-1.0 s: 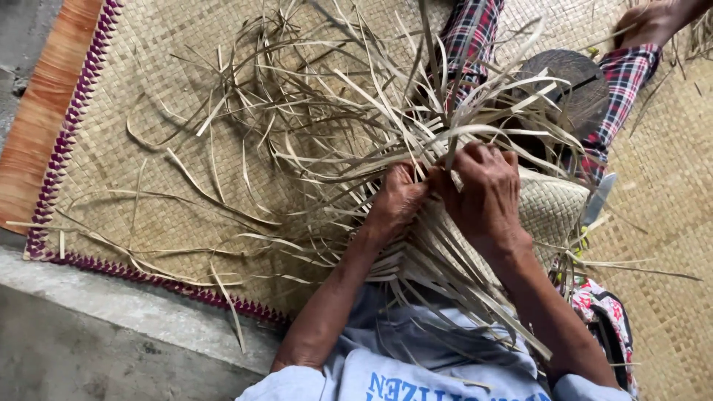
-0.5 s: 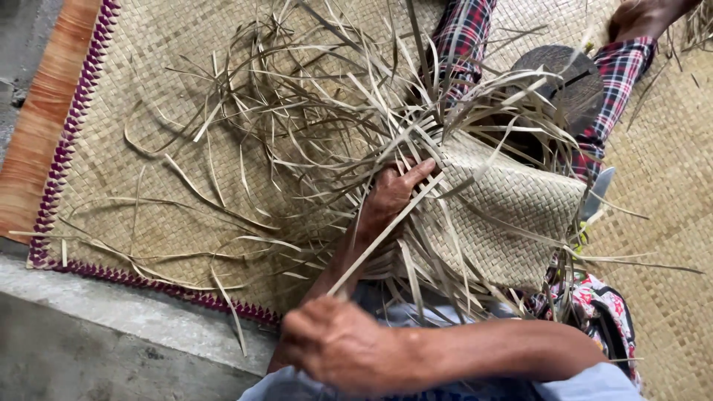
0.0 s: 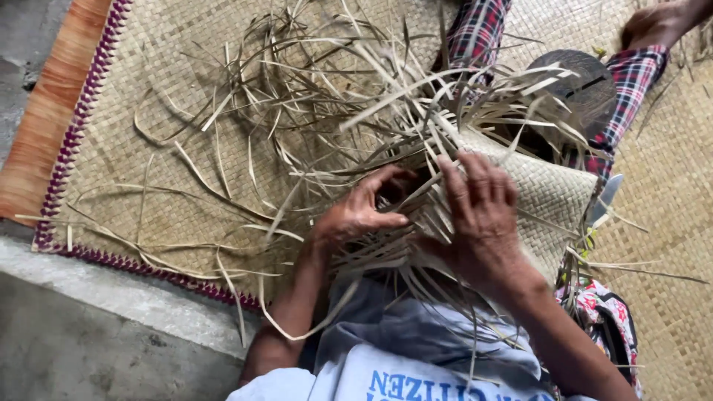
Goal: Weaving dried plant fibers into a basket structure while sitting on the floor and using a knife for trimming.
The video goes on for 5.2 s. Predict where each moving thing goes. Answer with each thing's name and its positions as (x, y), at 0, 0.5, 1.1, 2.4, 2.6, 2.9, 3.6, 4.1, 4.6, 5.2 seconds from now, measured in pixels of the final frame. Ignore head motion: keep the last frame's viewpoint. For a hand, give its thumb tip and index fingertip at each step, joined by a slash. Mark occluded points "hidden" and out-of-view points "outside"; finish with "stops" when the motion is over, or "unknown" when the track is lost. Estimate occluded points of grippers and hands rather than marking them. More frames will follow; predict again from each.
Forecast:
long dried fiber strip: (292, 336) (232, 294) (101, 354) (123, 260) stops
left hand: (403, 227)/(413, 179) (231, 277)/(236, 265) (160, 238)/(148, 201) (424, 184)/(426, 192) (422, 191)/(426, 199) (423, 195)/(426, 200) (415, 196)/(420, 198) (421, 190)/(423, 198) (425, 191)/(423, 202) (428, 188)/(429, 200)
right hand: (404, 244)/(437, 165) (441, 221)/(473, 176) (433, 228)/(466, 189) (580, 383)/(581, 350) unknown

